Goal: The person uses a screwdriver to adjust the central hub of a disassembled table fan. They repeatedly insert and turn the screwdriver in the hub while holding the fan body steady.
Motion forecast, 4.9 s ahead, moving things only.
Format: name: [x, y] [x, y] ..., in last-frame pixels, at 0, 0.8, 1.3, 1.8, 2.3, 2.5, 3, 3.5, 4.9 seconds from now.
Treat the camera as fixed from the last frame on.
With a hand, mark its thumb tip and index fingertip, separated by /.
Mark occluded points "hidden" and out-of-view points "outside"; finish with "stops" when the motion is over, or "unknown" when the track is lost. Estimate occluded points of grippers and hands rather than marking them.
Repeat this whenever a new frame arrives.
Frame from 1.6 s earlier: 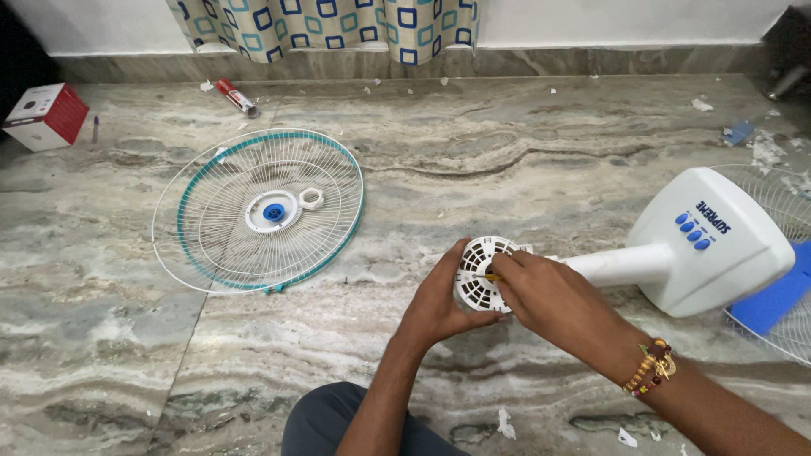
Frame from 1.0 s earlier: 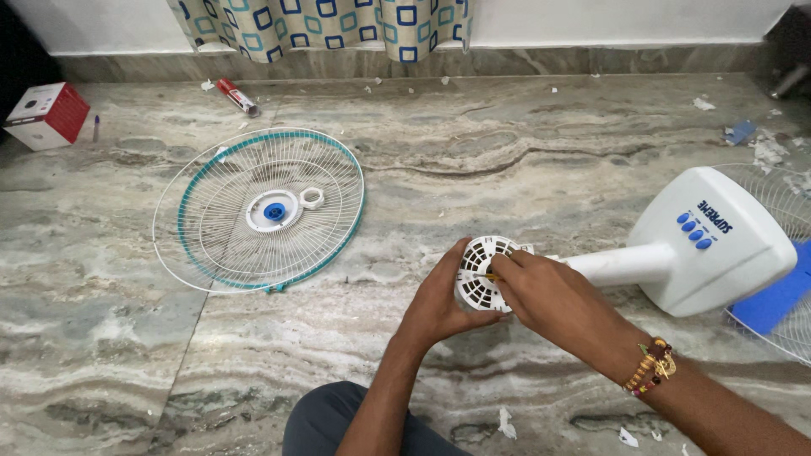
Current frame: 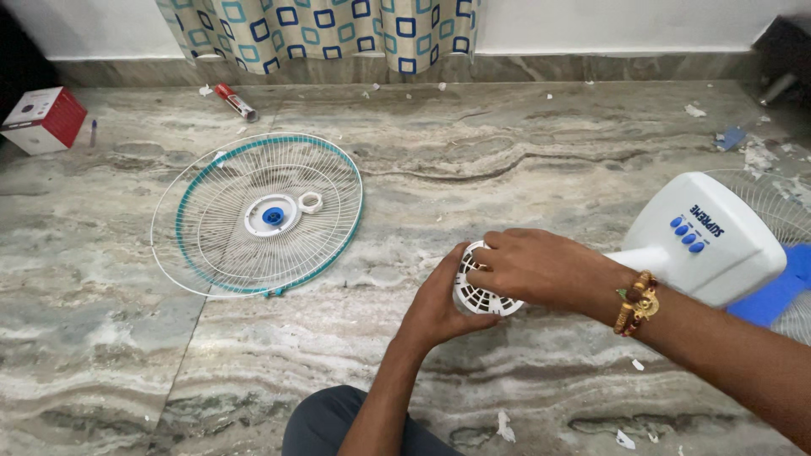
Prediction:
right hand: [504, 288]/[482, 280] [499, 285]/[507, 274] [507, 291]/[508, 274] [503, 291]/[505, 273] [502, 289]/[501, 274] [492, 288]/[513, 279] [499, 283]/[507, 276] [492, 286]/[504, 283] [504, 289]/[508, 272]

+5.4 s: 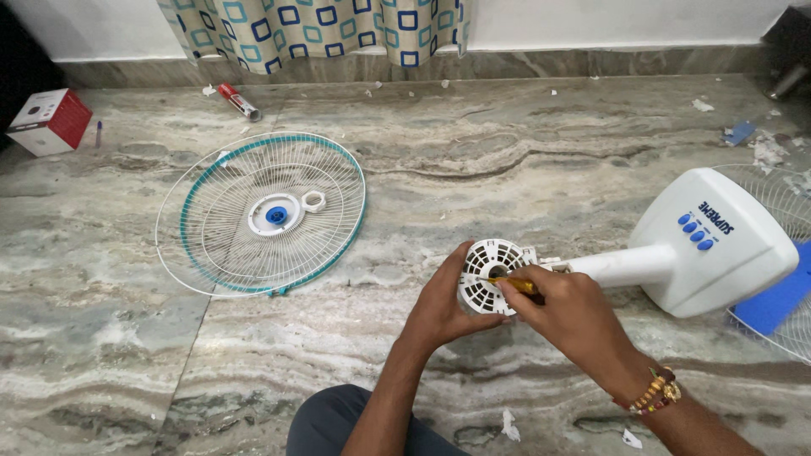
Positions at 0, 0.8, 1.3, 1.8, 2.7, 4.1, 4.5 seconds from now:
yellow-handled screwdriver: [518, 286] [493, 279] [498, 280] [517, 289] [494, 274] [518, 286] [512, 283]
right hand: [501, 291]/[510, 281] [522, 294]/[499, 282] [522, 295]/[499, 274] [513, 298]/[508, 279] [515, 286]/[506, 278] [507, 289]/[513, 283] [495, 286]/[514, 287]

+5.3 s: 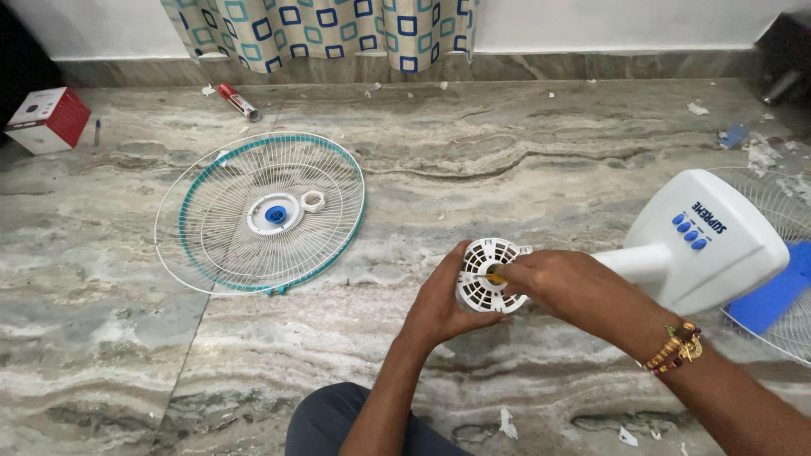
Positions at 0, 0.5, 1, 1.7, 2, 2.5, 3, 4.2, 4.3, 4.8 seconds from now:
yellow-handled screwdriver: [495, 277] [518, 289] [516, 289] [502, 282] [497, 279] [515, 291] [514, 292] [511, 283] [524, 291] [516, 293]
right hand: [525, 294]/[503, 274] [508, 296]/[514, 282] [504, 298]/[505, 279] [504, 285]/[494, 281] [527, 295]/[502, 271] [509, 299]/[515, 284] [503, 300]/[510, 286] [515, 293]/[517, 270] [515, 298]/[517, 279] [506, 300]/[515, 284]

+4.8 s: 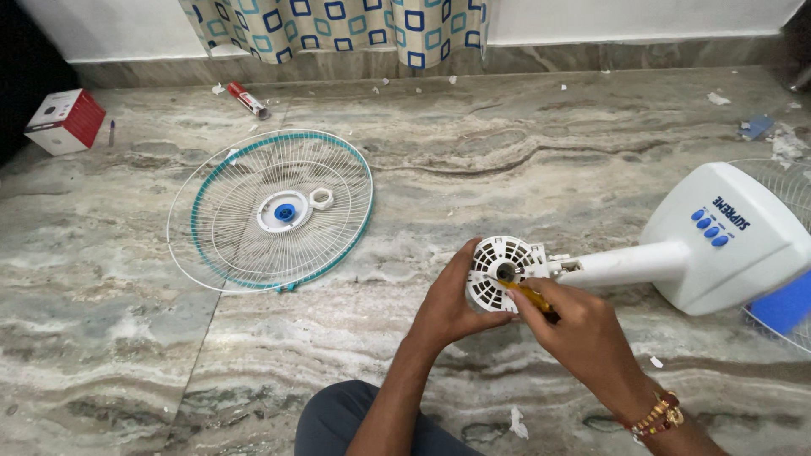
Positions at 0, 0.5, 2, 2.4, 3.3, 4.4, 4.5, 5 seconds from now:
yellow-handled screwdriver: [528, 294] [511, 283] [564, 291] [552, 298] [573, 284] [529, 288] [528, 287] [520, 291]
left hand: [513, 318]/[479, 238] [515, 316]/[478, 237] [518, 335]/[482, 231] [516, 334]/[479, 232] [515, 316]/[466, 224] [509, 311]/[479, 231] stops
right hand: [518, 301]/[527, 284] [508, 292]/[519, 284] [559, 293]/[556, 282] [550, 309]/[549, 283] [571, 291]/[573, 277] [522, 297]/[529, 278] [521, 297]/[528, 278] [516, 301]/[517, 280]

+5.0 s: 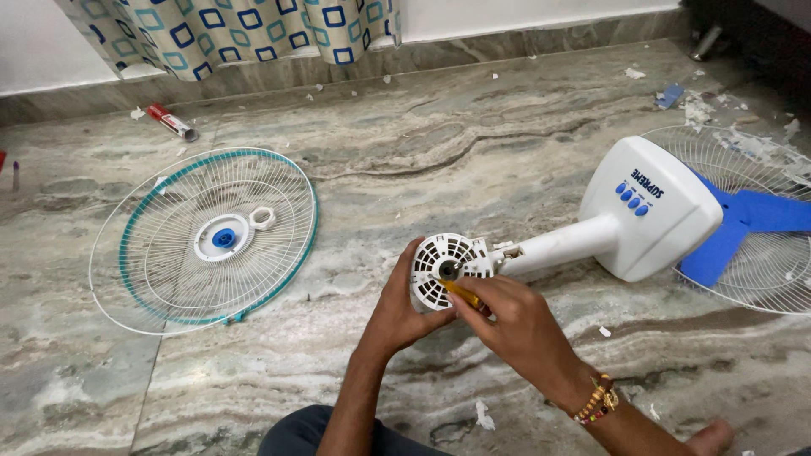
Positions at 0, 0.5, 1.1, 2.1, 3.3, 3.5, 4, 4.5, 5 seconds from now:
yellow-handled screwdriver: [461, 293] [448, 286] [452, 294] [446, 288] [465, 290] [464, 290] [451, 279] stops
right hand: [458, 304]/[457, 282] [445, 295]/[452, 286] [458, 303]/[443, 282] [459, 301]/[441, 282] [466, 305]/[462, 282] [468, 301]/[465, 280] [463, 289]/[464, 281] [463, 286]/[462, 273] [463, 297]/[453, 284]

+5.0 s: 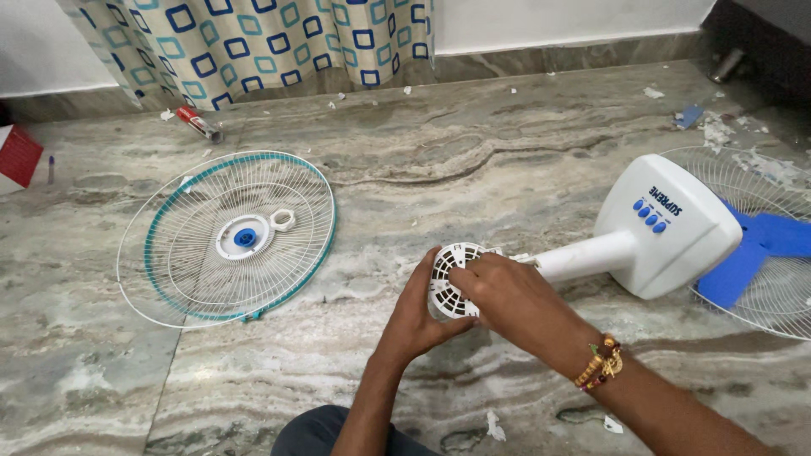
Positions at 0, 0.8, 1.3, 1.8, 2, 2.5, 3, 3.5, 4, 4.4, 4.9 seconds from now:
yellow-handled screwdriver: [473, 284] [473, 281] [460, 287] [480, 287] [488, 288] [508, 288] [670, 239] [657, 228] [605, 198] [611, 197] [563, 260]
white table fan body: [587, 257] [585, 257] [585, 257] [582, 258] [580, 257] [584, 253] [583, 256] [572, 243] [534, 220] stops
left hand: [475, 323]/[435, 246] [473, 325]/[434, 248] [474, 324]/[435, 247] [474, 323]/[439, 248] [473, 326]/[435, 247] [481, 321]/[431, 251] [480, 329]/[434, 248] [480, 322]/[438, 249] [474, 318]/[411, 259] [483, 316]/[418, 265] [491, 319]/[412, 255]
right hand: [480, 304]/[472, 291] [470, 285]/[479, 275] [463, 290]/[474, 287] [464, 297]/[450, 287] [470, 300]/[457, 289] [511, 301]/[513, 281] [677, 249]/[685, 237] [658, 233]/[661, 222] [609, 201]/[610, 191] [614, 198]/[616, 186] [576, 266]/[576, 246]

